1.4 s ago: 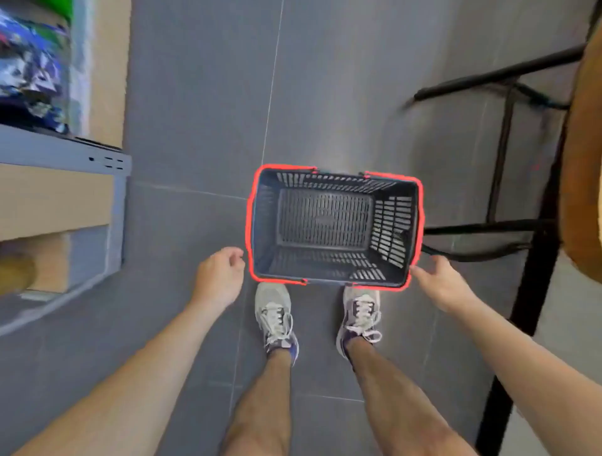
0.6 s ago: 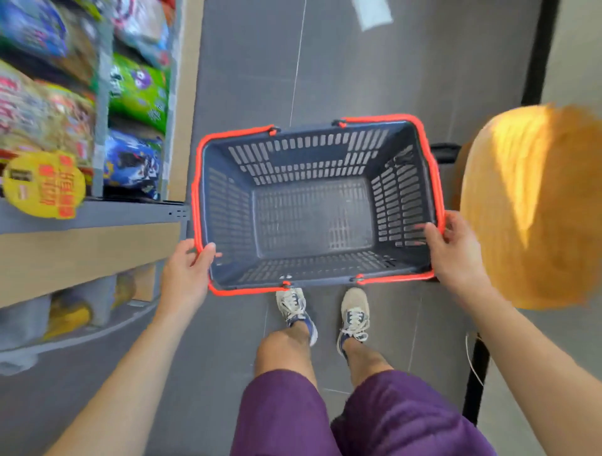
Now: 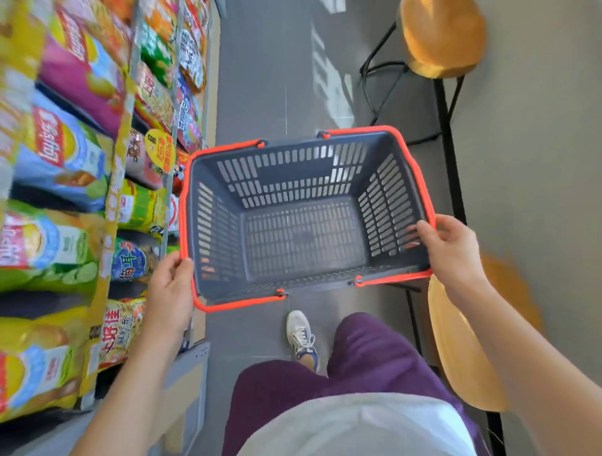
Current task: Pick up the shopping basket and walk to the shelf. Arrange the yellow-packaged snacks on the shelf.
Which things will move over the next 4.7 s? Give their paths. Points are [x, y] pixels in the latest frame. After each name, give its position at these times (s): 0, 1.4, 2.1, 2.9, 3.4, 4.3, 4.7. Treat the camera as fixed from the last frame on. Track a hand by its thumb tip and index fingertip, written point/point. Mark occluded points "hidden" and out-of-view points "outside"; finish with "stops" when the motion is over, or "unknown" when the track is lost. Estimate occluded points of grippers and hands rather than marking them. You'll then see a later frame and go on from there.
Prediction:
black shopping basket with red handles: [306, 219] outside outside outside outside outside outside
left hand: [189, 256]/[197, 257] outside outside outside [259, 1]/outside outside outside
right hand: [421, 222]/[414, 223] outside outside outside outside outside outside

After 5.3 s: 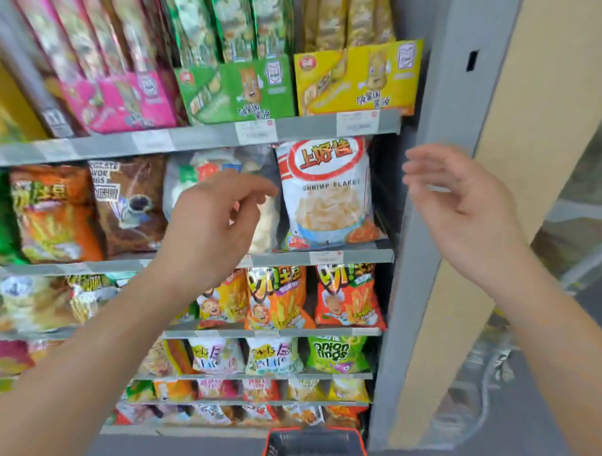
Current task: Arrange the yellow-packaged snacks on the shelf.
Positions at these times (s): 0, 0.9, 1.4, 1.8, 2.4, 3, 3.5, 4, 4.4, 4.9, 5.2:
long yellow snack pack: [361, 23] [361, 23] [359, 6] outside [384, 37] [345, 109] [347, 123] [352, 129] [381, 140] [385, 140] [397, 132]
left hand: [251, 196]/[276, 189] [298, 58]/[323, 34] [297, 61]/[313, 64] [350, 2]/outside [360, 104]/[367, 87] [307, 15]/[324, 26] [295, 14]/[311, 26] [295, 19]/[306, 34] [336, 94]/[332, 104] [377, 136]/[392, 120] [367, 136]/[375, 105]
right hand: [414, 183]/[406, 152] [335, 35]/[358, 62] [342, 50]/[364, 43] outside [380, 68]/[371, 65] [345, 143]/[364, 87] [351, 167]/[362, 105] [367, 175]/[378, 117] [423, 139]/[424, 106] [398, 149]/[418, 110] [422, 112]/[419, 97]

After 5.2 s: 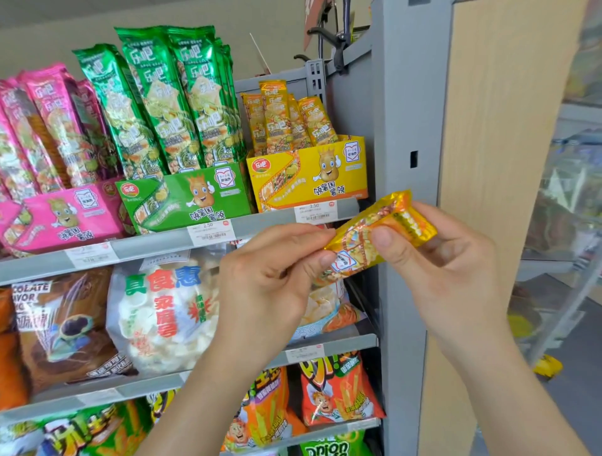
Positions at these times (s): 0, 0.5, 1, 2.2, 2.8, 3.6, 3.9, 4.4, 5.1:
long yellow snack pack: [357, 243] [364, 253] [342, 292] [324, 267] [351, 246] [300, 186] [309, 185] [326, 126] [386, 137]
left hand: [327, 248]/[330, 219] [364, 245]/[371, 229] [291, 207]/[299, 198] [268, 240]/[276, 233] [338, 292]/[332, 229] [280, 119]/[269, 116] [292, 101]/[280, 83] [295, 31]/[291, 27] [318, 132]/[337, 126]
right hand: [380, 232]/[373, 214] [329, 263]/[328, 236] [331, 292]/[313, 270] [362, 269]/[343, 240] [375, 222]/[378, 197] [318, 255]/[307, 224] [308, 255]/[329, 196] [306, 180]/[334, 113] [392, 177]/[396, 153]

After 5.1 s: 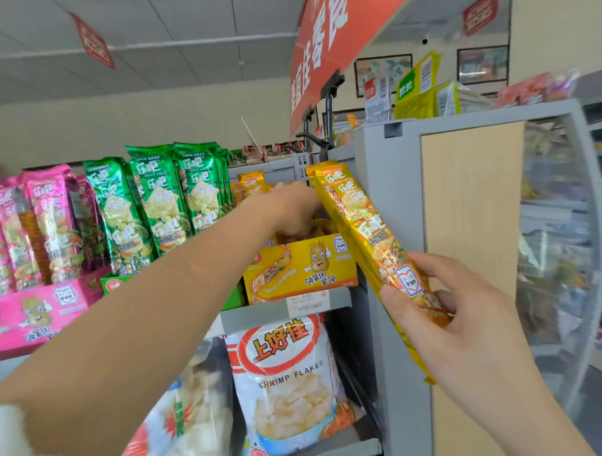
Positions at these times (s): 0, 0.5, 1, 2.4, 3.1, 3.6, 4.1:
long yellow snack pack: [376, 249] [331, 132] [373, 151] [304, 181] hidden hidden hidden
long yellow snack pack: hidden hidden hidden [257, 219] [276, 224] [313, 290] [322, 304]
left hand: [307, 219]/[325, 212] [297, 215]/[300, 216] [324, 222]/[304, 214] [270, 247]/[221, 196] [266, 223]/[241, 191] [293, 230]/[282, 223] [281, 195]/[292, 204]
right hand: [387, 291]/[387, 260] [321, 190]/[347, 182] [371, 183]/[389, 178] [306, 214]/[316, 186] [291, 204]/[284, 217] [310, 286]/[307, 234] [318, 367]/[325, 290]

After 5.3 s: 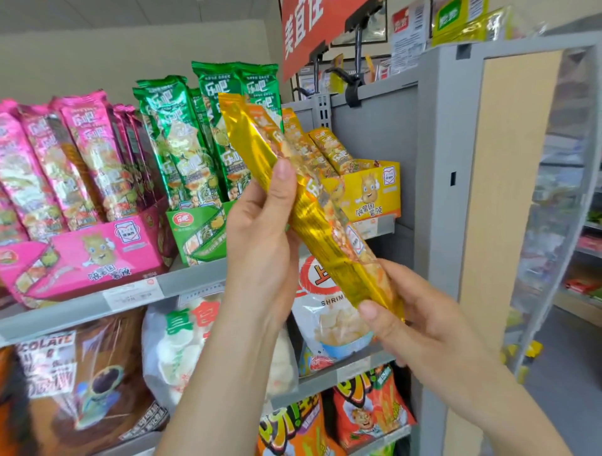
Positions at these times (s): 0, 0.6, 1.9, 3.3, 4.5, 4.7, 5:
long yellow snack pack: [310, 209] [298, 200] [379, 203] [356, 80] [343, 137] stops
long yellow snack pack: hidden hidden hidden [343, 145] [333, 153] [346, 137] [364, 89]
left hand: [292, 170]/[304, 160] [328, 211]/[323, 212] [391, 295]/[363, 238] [362, 46]/[345, 13] [331, 106]/[327, 108] [357, 109]/[351, 79] [382, 85]/[336, 3]
right hand: [370, 300]/[348, 264] [351, 298]/[343, 266] [374, 200]/[415, 153] [347, 118]/[367, 64] [323, 183]/[352, 140] [326, 175]/[352, 152] [347, 149]/[360, 108]

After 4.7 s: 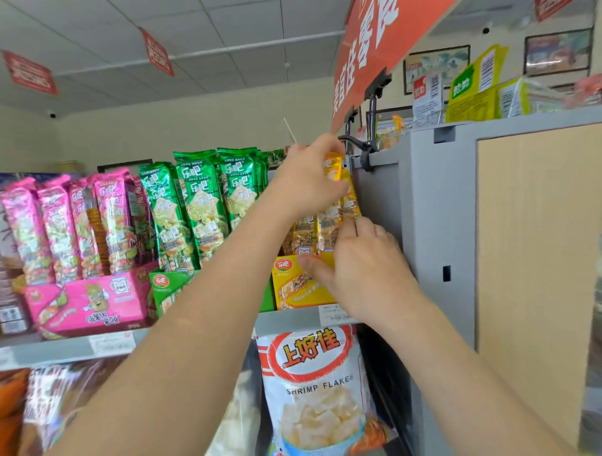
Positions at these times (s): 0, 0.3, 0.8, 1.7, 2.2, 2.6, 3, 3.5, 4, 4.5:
long yellow snack pack: [329, 212] [323, 174] [270, 197] [233, 359] [220, 382] [240, 347] [232, 318] [298, 292] [357, 308] [373, 301]
left hand: [348, 182]/[345, 151] [347, 169]/[296, 96] [228, 123]/[231, 111] [163, 257]/[179, 275] [171, 315]/[185, 273] [238, 401]/[244, 368] [245, 343]/[233, 342] [359, 411]/[339, 379] [353, 436]/[315, 361] outside/[297, 411]
right hand: [298, 251]/[344, 224] [316, 229]/[337, 186] [320, 251]/[316, 205] [262, 430]/[273, 373] outside/[241, 404] outside/[256, 386] outside/[272, 419] outside/[342, 418] [324, 399]/[325, 355] [350, 363]/[358, 312]

